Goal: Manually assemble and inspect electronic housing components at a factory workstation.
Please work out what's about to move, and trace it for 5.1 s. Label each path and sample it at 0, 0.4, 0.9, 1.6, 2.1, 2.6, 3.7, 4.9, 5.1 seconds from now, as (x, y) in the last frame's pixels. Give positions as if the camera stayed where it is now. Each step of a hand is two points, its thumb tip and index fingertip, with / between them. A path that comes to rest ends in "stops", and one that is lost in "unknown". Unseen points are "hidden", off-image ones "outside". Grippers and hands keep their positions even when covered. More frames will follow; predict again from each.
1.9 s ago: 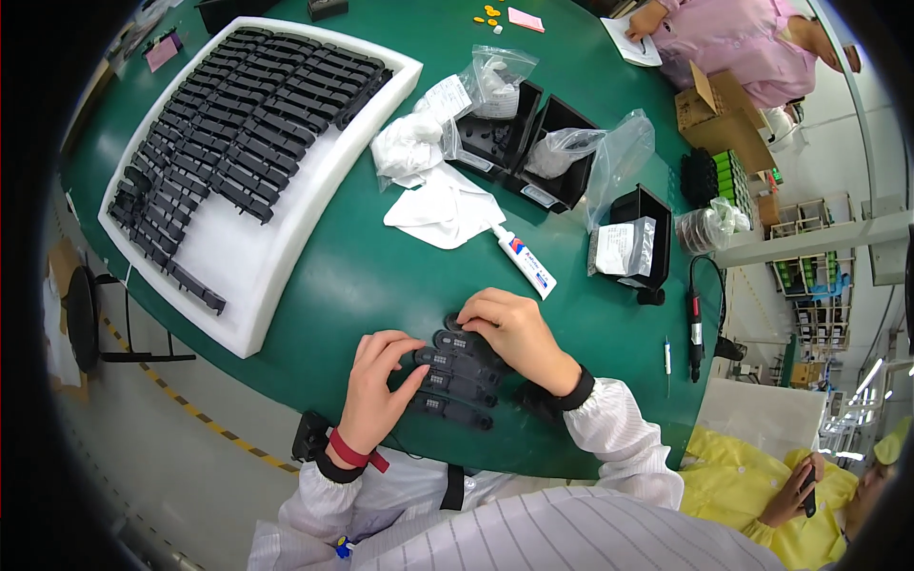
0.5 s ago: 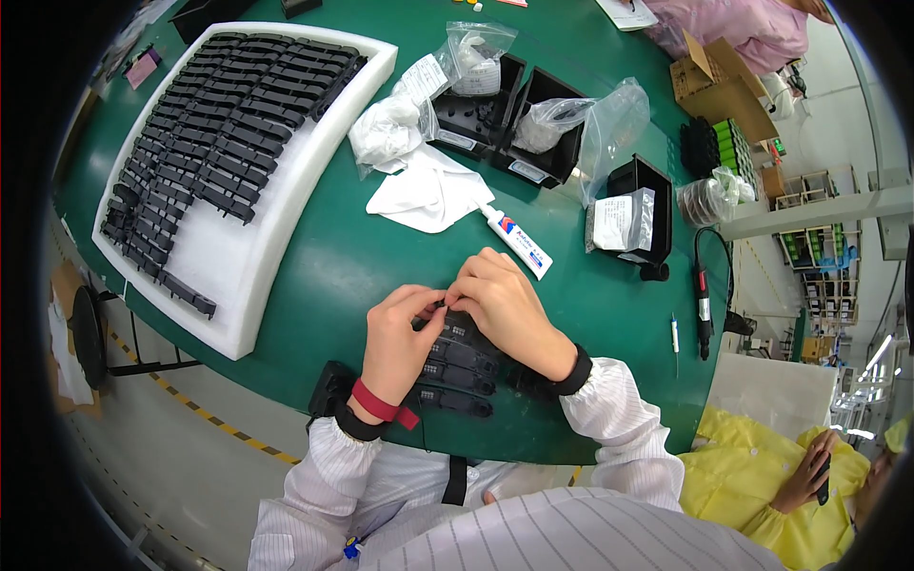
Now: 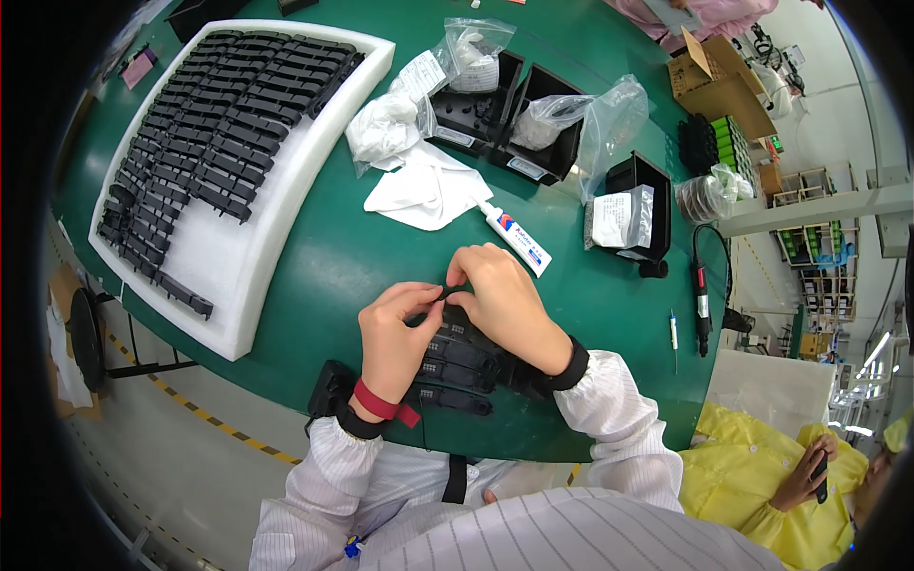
curved black plastic housing: (460, 295) (459, 296) (464, 293) (462, 300) (462, 302) (462, 299) (526, 366) (466, 288) (464, 287)
left hand: (436, 305)/(437, 289) (435, 308)/(436, 291) (434, 304)/(433, 288) (436, 308)/(436, 293) (438, 315)/(438, 294) (439, 312)/(437, 291) (464, 402)/(467, 407) (394, 327)/(381, 296) (395, 327)/(382, 296)
right hand: (457, 296)/(461, 279) (453, 299)/(452, 278) (455, 297)/(451, 281) (456, 303)/(452, 285) (455, 304)/(452, 289) (457, 300)/(455, 281) (494, 391)/(494, 398) (455, 283)/(456, 269) (455, 279)/(457, 265)

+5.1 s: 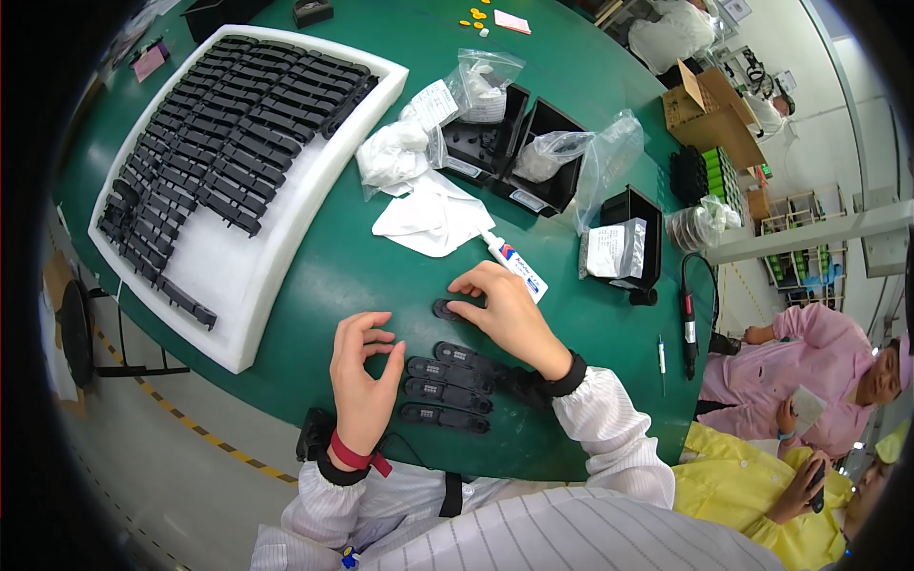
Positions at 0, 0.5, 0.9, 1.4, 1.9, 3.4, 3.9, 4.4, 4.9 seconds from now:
curved black plastic housing: (471, 360) (471, 360) (471, 360) (467, 360) (474, 359) (470, 349) (465, 335) stops
left hand: (397, 348)/(387, 318) (397, 351)/(388, 327) (397, 353)/(391, 330) (439, 358)/(433, 337) (445, 360)/(444, 338) (436, 361)/(439, 338) (422, 337)/(421, 318) (412, 358)/(409, 340) (431, 375)/(429, 357)
right hand: (456, 304)/(458, 290) (493, 171)/(493, 167) (475, 137)/(475, 142) (466, 266)/(461, 251) (474, 359)/(474, 347) (458, 352)/(460, 333) (497, 235)/(494, 228) (480, 145)/(480, 146) (463, 329)/(464, 319)

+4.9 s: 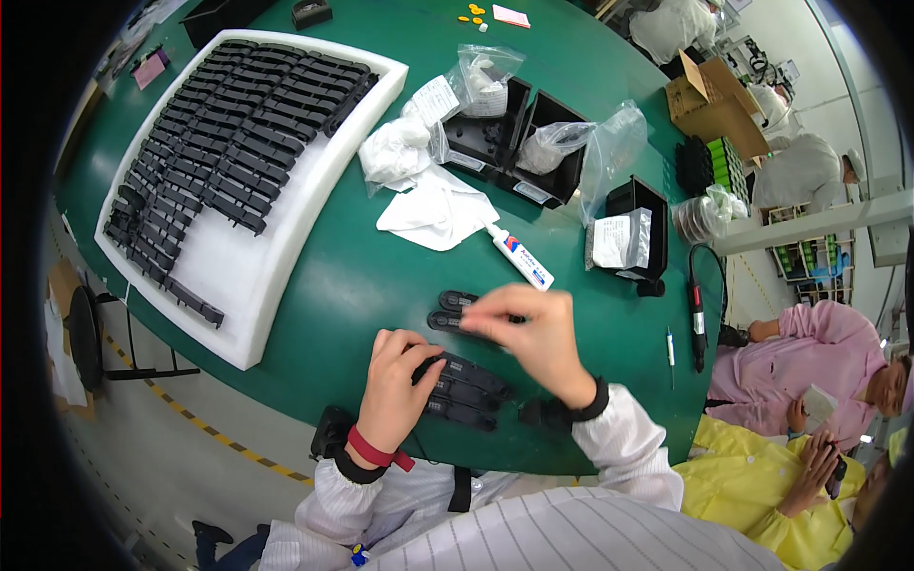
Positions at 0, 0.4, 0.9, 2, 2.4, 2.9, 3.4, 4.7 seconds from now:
curved black plastic housing: (468, 374) (473, 366) (479, 367) (471, 356) (482, 370) stops
curved black plastic housing: (463, 394) (463, 394) (463, 394) (463, 394) (466, 398) (473, 393) (447, 352) (447, 360)
left hand: (440, 367)/(438, 349) (441, 369)/(445, 347) (445, 374)/(449, 349) (438, 380)/(426, 353) (433, 376)/(422, 369) (428, 372)/(414, 372) (422, 365)/(416, 332) (431, 375)/(434, 343)
right hand: (471, 321)/(472, 311) (460, 375)/(464, 365) (464, 365)/(476, 355) (457, 357)/(462, 344) (487, 313)/(496, 296) (471, 130)/(474, 131) (471, 193)/(478, 188) (450, 364)/(449, 347)

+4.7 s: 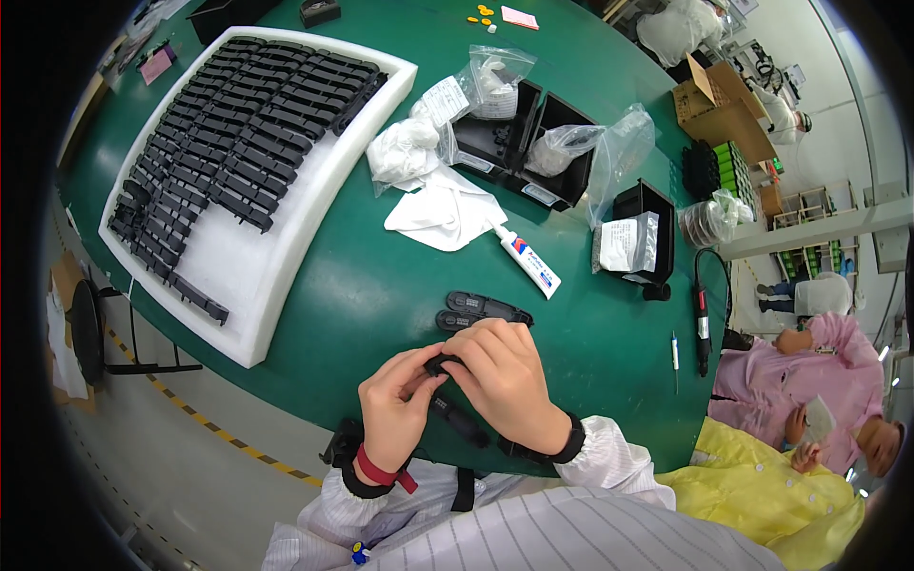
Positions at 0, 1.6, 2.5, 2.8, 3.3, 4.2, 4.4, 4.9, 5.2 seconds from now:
curved black plastic housing: (451, 363) (451, 357) (394, 308) (368, 299) (367, 300) (363, 298) (363, 297) (358, 299) (351, 297)
tiny black insert: hidden hidden hidden hidden hidden (549, 219) (585, 246) (602, 273) hidden
left hand: (434, 378)/(438, 346) (425, 371)/(430, 345) (352, 310)/(355, 300) (330, 313)/(330, 302) (328, 316)/(320, 298) (325, 310)/(321, 294) (321, 308)/(316, 293) (314, 308)/(309, 294) (318, 306)/(308, 289)
right hand: (453, 367)/(453, 350) (438, 364)/(446, 346) (499, 138)/(495, 132) (479, 136)/(477, 137) (464, 129)/(463, 133) (561, 217)/(554, 201) (600, 252)/(597, 234) (614, 281)/(616, 263) (659, 289)/(650, 259)

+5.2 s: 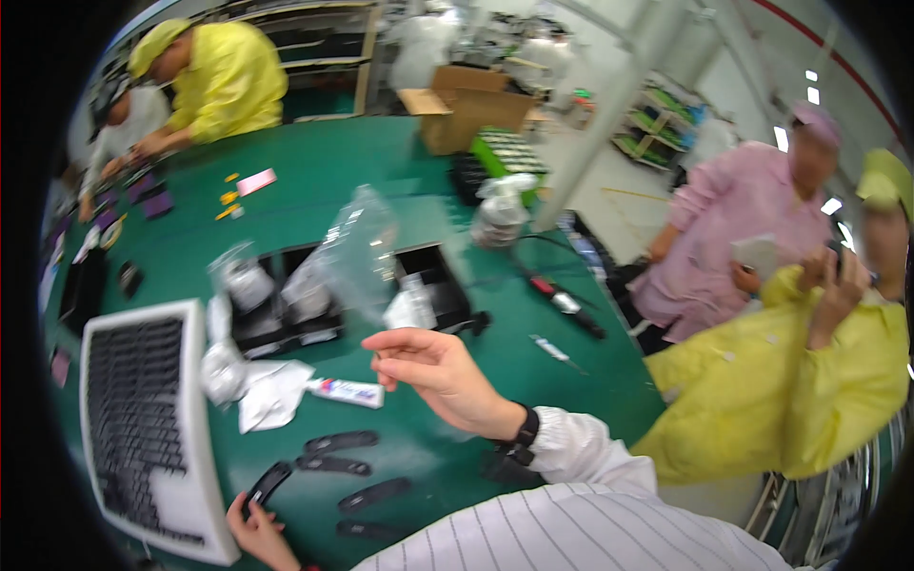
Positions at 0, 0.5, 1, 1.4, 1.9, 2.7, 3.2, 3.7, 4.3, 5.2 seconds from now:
tiny black insert: hidden hidden hidden hidden hidden (419, 523) (382, 541) hidden hidden hidden
left hand: (258, 502)/(245, 494) (252, 502)/(243, 495) (254, 494)/(243, 488) (274, 507)/(255, 504) (357, 502)/(340, 491) (366, 535)/(344, 521) (367, 550)/(352, 533) (371, 555)/(358, 532) (360, 550)/(352, 531) (365, 541)/(354, 522)
right hand: (393, 362)/(376, 342) (658, 233)/(668, 220) (509, 238)/(505, 225) (278, 312)/(277, 312) (285, 304)/(284, 303) (423, 522)/(416, 512) (387, 542)/(378, 533) (377, 548)/(365, 541) (366, 540)/(363, 532) (363, 537)/(363, 531)

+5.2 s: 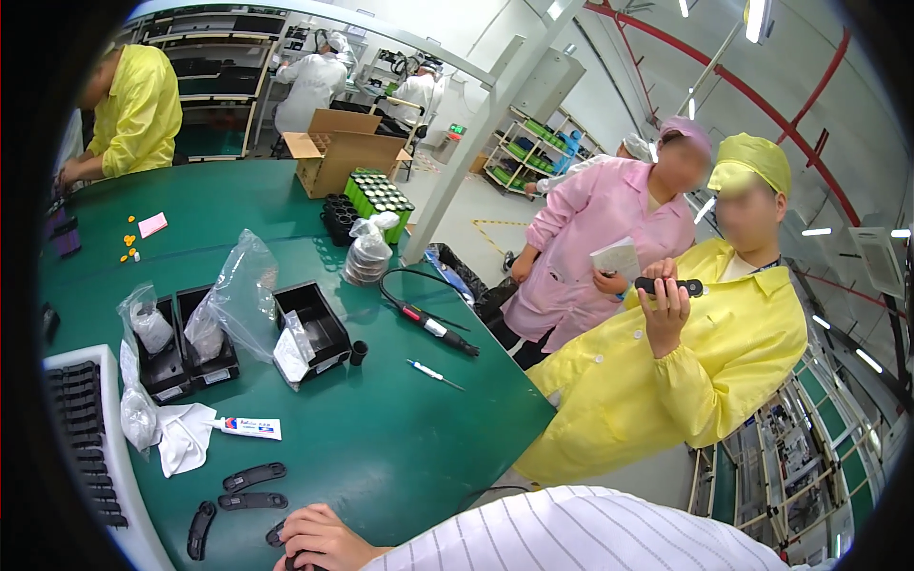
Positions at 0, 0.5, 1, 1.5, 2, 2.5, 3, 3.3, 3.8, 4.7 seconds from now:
curved black plastic housing: (280, 531) (280, 531) (280, 531) (283, 528) (285, 519) (273, 507) stops
curved black plastic housing: (297, 564) (290, 561) (284, 561) (237, 561) (227, 549) (220, 547) stops
left hand: outside/(287, 557) outside/(278, 562) outside/(271, 560) outside/(218, 569) (220, 570)/(209, 562) outside/(202, 568) outside outside unknown
right hand: (297, 564)/(295, 558) (287, 570)/(279, 556) (284, 566)/(273, 552) (315, 535)/(300, 509) (316, 524)/(305, 504) (303, 514)/(294, 494) (332, 521)/(322, 490) (340, 525)/(329, 499) (335, 533)/(324, 509) (327, 524)/(316, 500)

